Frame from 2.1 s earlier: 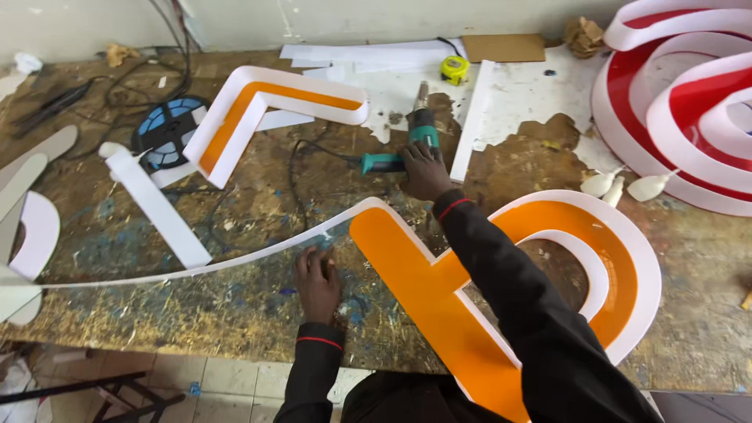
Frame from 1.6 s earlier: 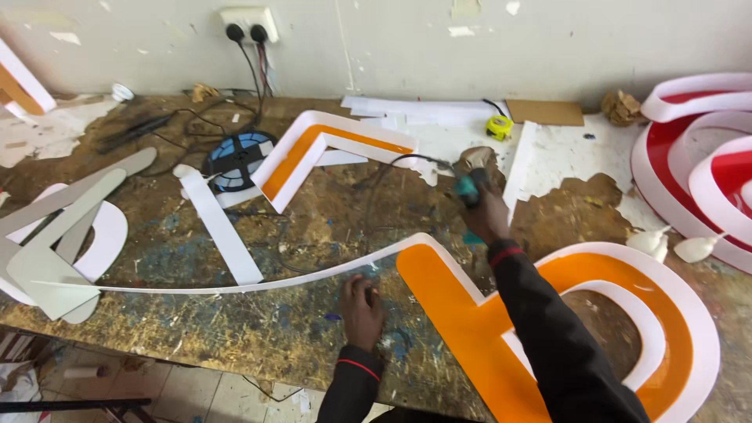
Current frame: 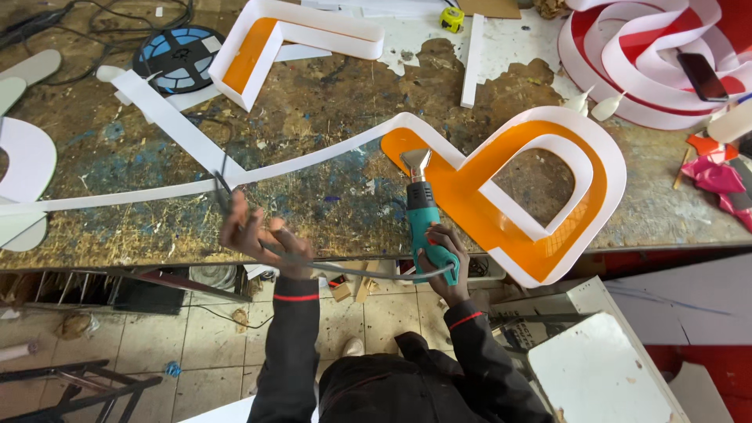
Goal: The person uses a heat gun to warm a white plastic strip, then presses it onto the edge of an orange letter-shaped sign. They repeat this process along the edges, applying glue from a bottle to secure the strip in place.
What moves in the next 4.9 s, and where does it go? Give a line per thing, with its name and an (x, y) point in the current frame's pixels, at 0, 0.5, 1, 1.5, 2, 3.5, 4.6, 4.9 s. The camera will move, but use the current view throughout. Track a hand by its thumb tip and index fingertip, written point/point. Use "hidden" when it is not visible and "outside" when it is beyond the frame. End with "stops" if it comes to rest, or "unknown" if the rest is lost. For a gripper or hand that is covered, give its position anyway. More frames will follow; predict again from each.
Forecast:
teal heat gun: (423, 217) (439, 219) (440, 222) (435, 219) (429, 210) (406, 200) (415, 201) (417, 195)
dark power cord: (282, 261) (335, 236) (334, 230) (319, 235) (322, 237) (317, 222) (327, 226) (325, 226)
left hand: (278, 220)/(255, 207) (336, 233)/(341, 221) (336, 203)/(334, 202) (326, 198)/(328, 202) stops
right hand: (422, 250)/(424, 239) (441, 247)/(441, 234) (440, 248)/(443, 216) (437, 235)/(445, 214) (429, 230)/(438, 213) (408, 225)/(411, 214) (412, 222)/(417, 211) (412, 220)/(418, 210)

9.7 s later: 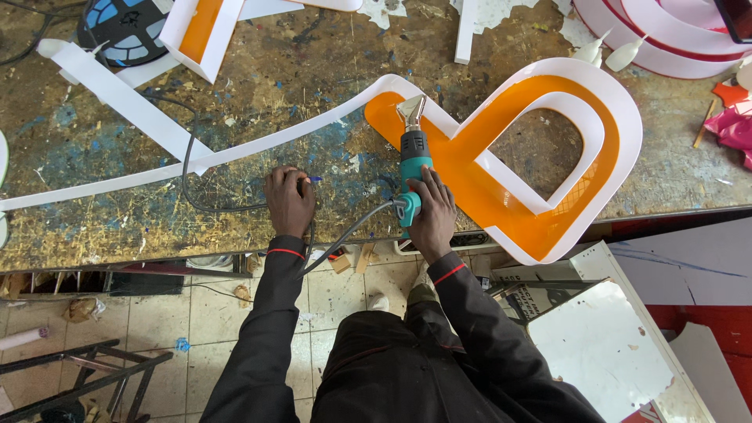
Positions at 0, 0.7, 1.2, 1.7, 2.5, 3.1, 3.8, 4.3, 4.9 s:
teal heat gun: (415, 167) (410, 169) (400, 167) (396, 175) (398, 174) (403, 171) (385, 155) (382, 126) (378, 130)
orange letter b sign: (458, 155) (458, 155) (458, 155) (458, 155) (458, 155) (451, 132) (434, 109) (426, 105) (425, 106)
dark power cord: (310, 217) (308, 218) (310, 217) (313, 220) (303, 204) (303, 204) (303, 204) (303, 204) (250, 204)
left hand: (304, 180)/(304, 180) (299, 177)/(296, 167) (303, 179)/(298, 167) (308, 178)/(306, 177) (429, 215)/(418, 192) (426, 211)/(419, 197) (419, 188)/(414, 170) (415, 161)/(401, 129) (239, 162)/(196, 164)
right hand: (404, 196)/(407, 181) (397, 198)/(402, 186) (390, 205)/(394, 193) (391, 206)/(396, 189) (412, 219)/(414, 184) (526, 202)/(526, 198) (388, 195)/(401, 160) (373, 172)/(379, 146) (368, 164)/(368, 141)

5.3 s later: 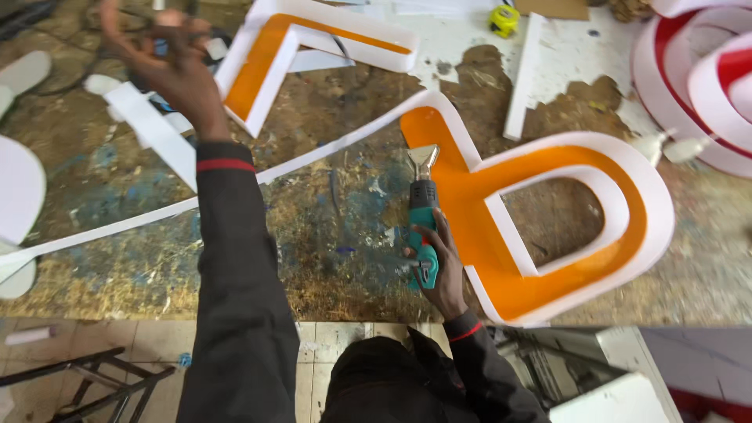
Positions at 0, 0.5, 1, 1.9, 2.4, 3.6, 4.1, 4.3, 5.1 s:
teal heat gun: (423, 217) (420, 206) (442, 187) (445, 190) (431, 194) (442, 192) (437, 195) (437, 194) (443, 194)
long white plastic strip: (259, 179) (214, 188) (227, 194) (254, 210) (232, 219) (251, 230) (251, 232) (251, 230) (244, 211)
dark power cord: (200, 29) (332, 178) stops
left hand: (177, 28)/(131, 8) (274, 156)/(280, 141) (290, 159)/(281, 162) (294, 167)/(288, 167) (288, 165)/(286, 166) (302, 173)/(298, 170) (305, 178)/(309, 163) (305, 177)/(309, 163) (295, 160)/(298, 143)
right hand: (409, 246)/(413, 225) (404, 237)/(411, 219) (431, 221)/(435, 203) (436, 220)/(442, 201) (435, 224)/(439, 202) (442, 212)/(450, 197) stops

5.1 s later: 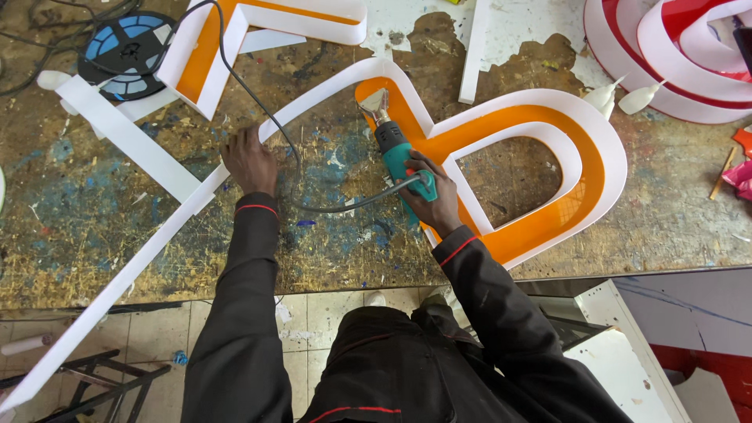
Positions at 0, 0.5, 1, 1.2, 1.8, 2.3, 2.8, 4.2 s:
teal heat gun: (398, 160) (398, 160) (398, 158) (398, 159) (397, 159) (399, 158) (394, 161) (424, 157)
long white plastic strip: (206, 190) (221, 203) (250, 249) (297, 164) (326, 167) (315, 248) (319, 256) (339, 168)
left hand: (257, 141)/(257, 124) (267, 152)/(270, 138) (291, 170)/(294, 159) (297, 172)/(295, 164) (319, 189)/(315, 168) (325, 185)/(320, 170) (327, 189)/(321, 175) (338, 186)/(327, 178)
right hand: (396, 180)/(406, 165) (398, 181)/(405, 166) (398, 180)/(406, 164) (398, 180)/(406, 165) (398, 180)/(406, 164) (399, 179)/(406, 164) (396, 189)/(401, 172) (425, 181)/(426, 167)

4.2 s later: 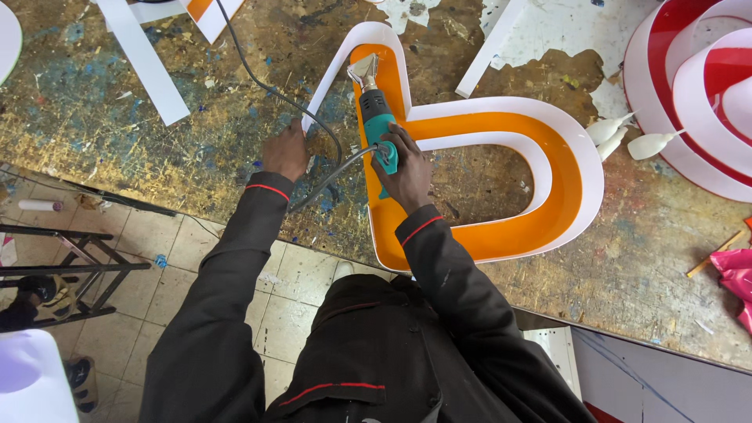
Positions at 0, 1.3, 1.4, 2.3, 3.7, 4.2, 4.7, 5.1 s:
teal heat gun: (380, 129) (398, 114) (414, 110) (422, 116) (419, 117) (366, 117) (357, 121) (355, 121)
long white plastic strip: (309, 120) (314, 122) (315, 117) (313, 116) (315, 112) (215, 185) (201, 135) (199, 142)
left hand: (302, 137)/(295, 126) (309, 146)/(302, 132) (310, 145)/(303, 130) (311, 140)/(300, 125) (312, 137)/(304, 122) (271, 107)/(269, 94) (266, 96)/(261, 89) (259, 98)/(258, 87)
right hand: (374, 154)/(379, 140) (400, 140)/(406, 123) (417, 136)/(423, 118) (436, 135)/(437, 116) (434, 135)/(436, 115) (369, 127)/(381, 125) (355, 140)/(371, 130) (352, 147)/(365, 122)

